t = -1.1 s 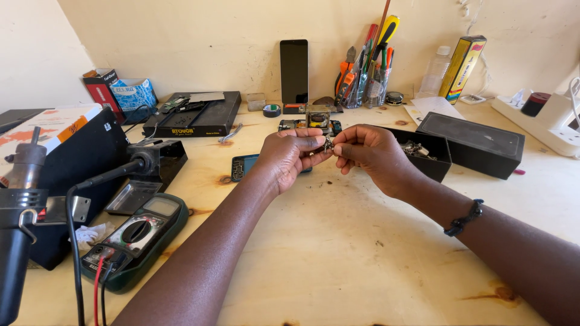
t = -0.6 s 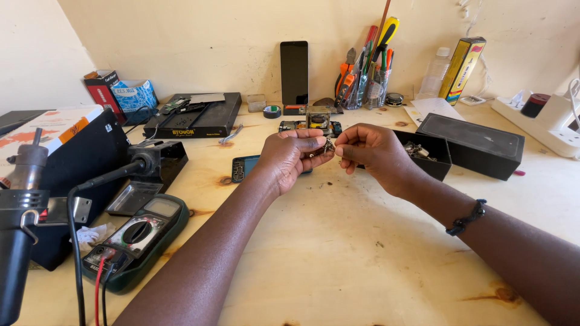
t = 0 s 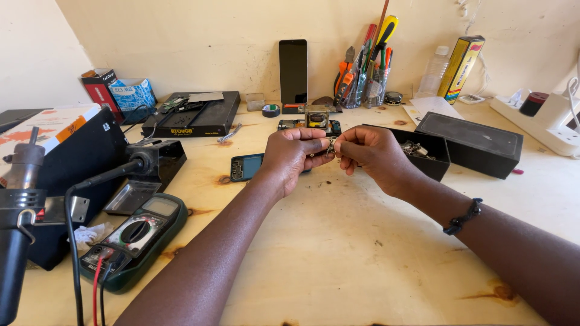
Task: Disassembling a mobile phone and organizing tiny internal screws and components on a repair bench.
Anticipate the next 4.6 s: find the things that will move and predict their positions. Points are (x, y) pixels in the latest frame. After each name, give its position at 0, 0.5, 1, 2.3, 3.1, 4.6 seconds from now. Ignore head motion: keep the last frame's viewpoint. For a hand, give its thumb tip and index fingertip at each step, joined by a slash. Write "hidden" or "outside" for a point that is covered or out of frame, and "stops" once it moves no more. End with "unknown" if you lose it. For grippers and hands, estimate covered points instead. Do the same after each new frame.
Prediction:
tangled bunch of small metal phone parts: (330, 148) (326, 148) (289, 195) (287, 201) stops
tiny phone component: hidden (340, 141) hidden (328, 147) (331, 146) hidden
left hand: (328, 142)/(324, 133) (324, 141)/(322, 133) (296, 194)/(303, 183) (321, 152)/(328, 146) (330, 149)/(329, 148) (335, 157)/(337, 155)

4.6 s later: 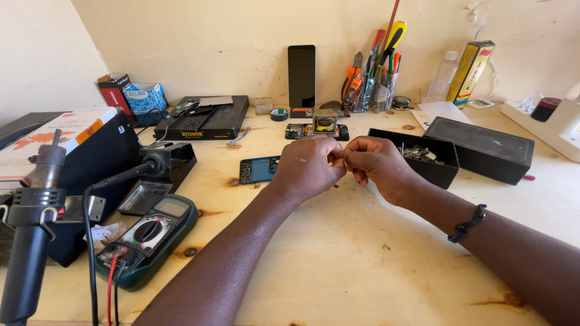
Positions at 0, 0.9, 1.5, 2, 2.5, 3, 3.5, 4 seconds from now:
left hand: (342, 160)/(343, 159) (340, 157)/(341, 156) (339, 159)/(341, 159) (342, 161)/(344, 160) (344, 158)/(344, 154) (344, 151)/(347, 142) (345, 153)/(349, 146) (326, 169)/(329, 172)
right hand: (344, 162)/(345, 161) (342, 159)/(342, 157) (342, 161)/(342, 159) (342, 162)/(344, 161) (354, 154)/(352, 156) (349, 151)/(344, 147) (349, 149)/(345, 144) (361, 139)/(356, 135)

